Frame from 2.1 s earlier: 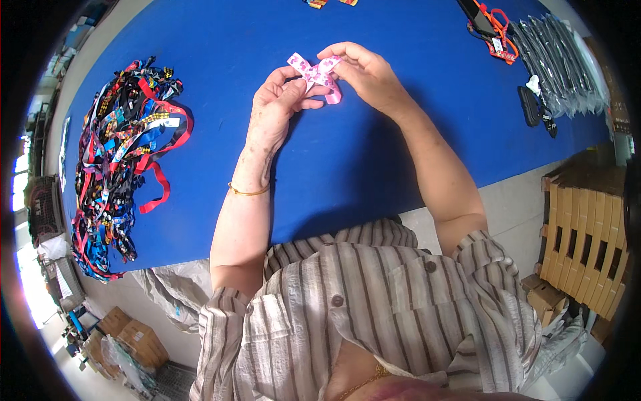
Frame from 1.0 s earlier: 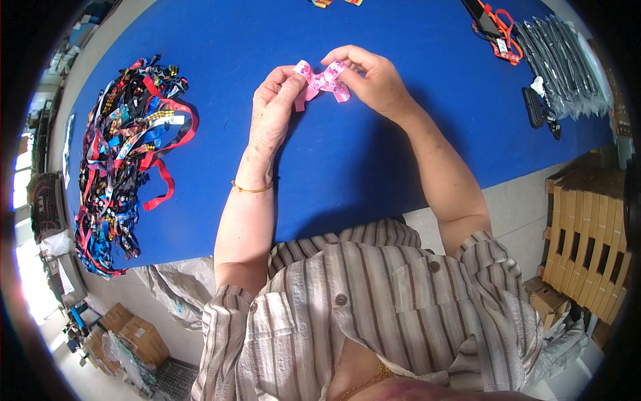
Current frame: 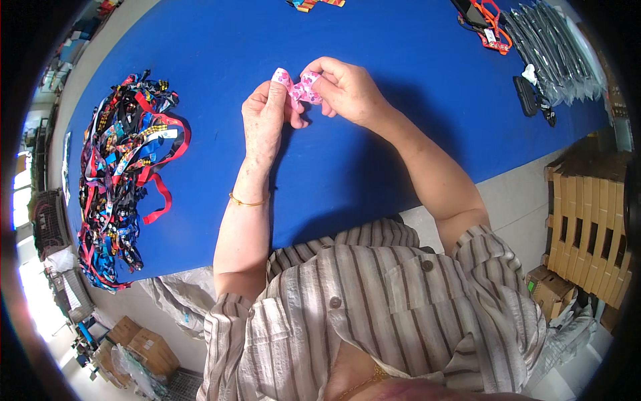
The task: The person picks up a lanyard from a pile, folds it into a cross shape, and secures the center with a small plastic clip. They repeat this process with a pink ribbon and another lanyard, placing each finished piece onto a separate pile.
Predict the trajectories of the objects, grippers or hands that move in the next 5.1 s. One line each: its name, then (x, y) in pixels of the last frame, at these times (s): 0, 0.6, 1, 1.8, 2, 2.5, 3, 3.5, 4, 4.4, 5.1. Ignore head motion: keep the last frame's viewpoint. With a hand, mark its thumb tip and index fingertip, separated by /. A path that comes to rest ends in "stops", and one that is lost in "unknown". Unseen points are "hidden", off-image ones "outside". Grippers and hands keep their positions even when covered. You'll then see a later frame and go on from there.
pink patterned ribbon: (298, 90) (301, 83) (304, 79) (296, 80) (288, 78) (300, 88) (301, 85) (304, 90) stops
left hand: (279, 76)/(294, 95) (274, 76)/(299, 91) (272, 76)/(297, 90) (292, 80)/(295, 91) (284, 78)/(286, 91) (295, 85)/(280, 99) (272, 95)/(259, 103) (297, 108)/(305, 87) (299, 114)/(306, 90) stops
right hand: (309, 78)/(307, 80) (319, 66)/(304, 78) (322, 58)/(303, 74) (314, 67)/(313, 82) (317, 91)/(324, 100) (325, 99)/(351, 110) (310, 78)/(322, 77) (312, 80)/(324, 79) (291, 79)/(298, 74) (292, 77)/(296, 70) (318, 80)/(317, 71)

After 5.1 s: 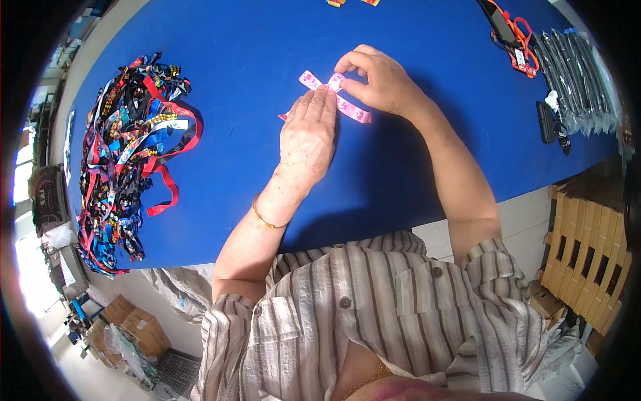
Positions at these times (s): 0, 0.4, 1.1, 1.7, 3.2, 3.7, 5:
left hand: (324, 117)/(332, 89) (323, 118)/(333, 89) (328, 116)/(331, 92) (329, 115)/(331, 90) (342, 120)/(338, 102) (337, 115)/(337, 99) (240, 88)/(247, 87)
right hand: (344, 82)/(344, 72) (344, 76)/(343, 70) (348, 71)/(350, 66) (343, 68)/(350, 67) (341, 91)/(336, 90) (369, 54)/(360, 53) (413, 39)/(402, 31)

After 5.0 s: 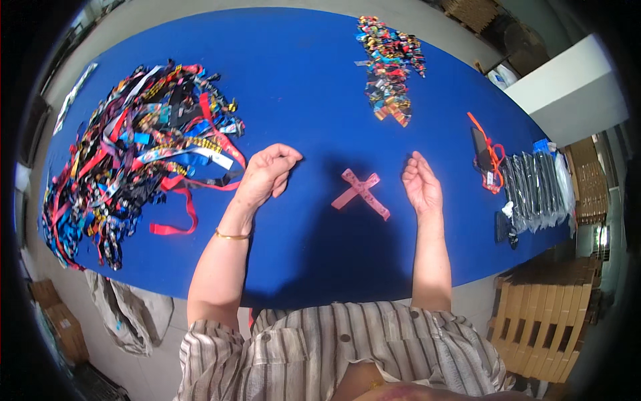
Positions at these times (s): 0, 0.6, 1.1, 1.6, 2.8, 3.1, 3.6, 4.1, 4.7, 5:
left hand: (294, 158)/(298, 159) (291, 160)/(296, 163) (294, 162)/(298, 165) (302, 160)/(306, 162) (303, 159)/(307, 163) (304, 159)/(308, 163) (305, 157)/(309, 161) (305, 157)/(311, 158) (314, 155)/(318, 158) (319, 155)/(323, 153)
right hand: (421, 161)/(415, 152) (413, 163)/(407, 156) (413, 163)/(407, 155) (419, 161)/(412, 152) (421, 161)/(413, 152) (421, 161)/(413, 152) (423, 161)/(414, 151) (423, 158)/(415, 149) (240, 137)/(234, 134) (160, 174)/(151, 164)

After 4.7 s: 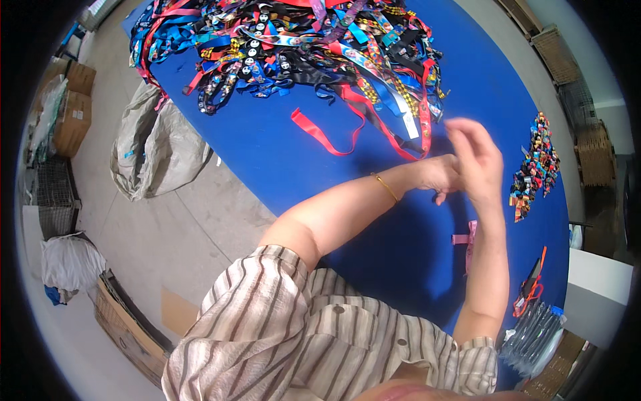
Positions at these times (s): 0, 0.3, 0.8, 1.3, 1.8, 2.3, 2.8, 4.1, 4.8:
black patterned lanyard strip: hidden (326, 67) (331, 65) (419, 141) (434, 197) (450, 233) (449, 241) (471, 218) (475, 211)
left hand: (472, 191)/(469, 195) (470, 193)/(471, 193) (469, 193)/(471, 196) (463, 201)/(466, 202) (463, 188)/(460, 194) (443, 225)/(442, 225) (444, 225)/(442, 226) (463, 202)/(472, 198) (462, 206)/(465, 203)
right hand: (459, 134)/(454, 126) (363, 81)/(363, 65) (346, 75)/(348, 67) (454, 143)/(448, 142) (442, 235)/(436, 236) (465, 250)/(459, 249) (449, 257)/(448, 250) (473, 229)/(462, 218) (471, 216)/(474, 194)

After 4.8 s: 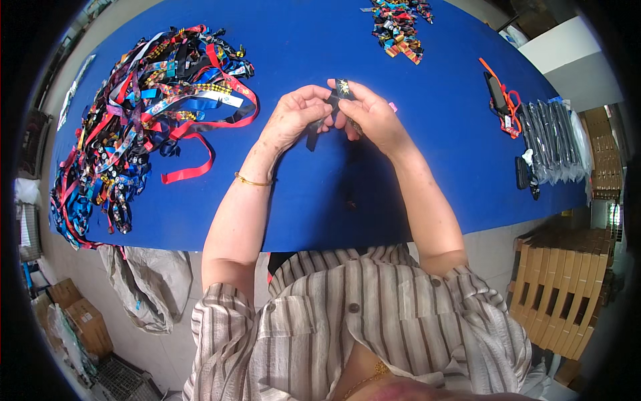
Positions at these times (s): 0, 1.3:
black patterned lanyard strip: (339, 96) (320, 91)
left hand: (329, 105)/(333, 100) (311, 85)/(314, 89)
right hand: (341, 103)/(330, 86) (338, 108)/(335, 105)

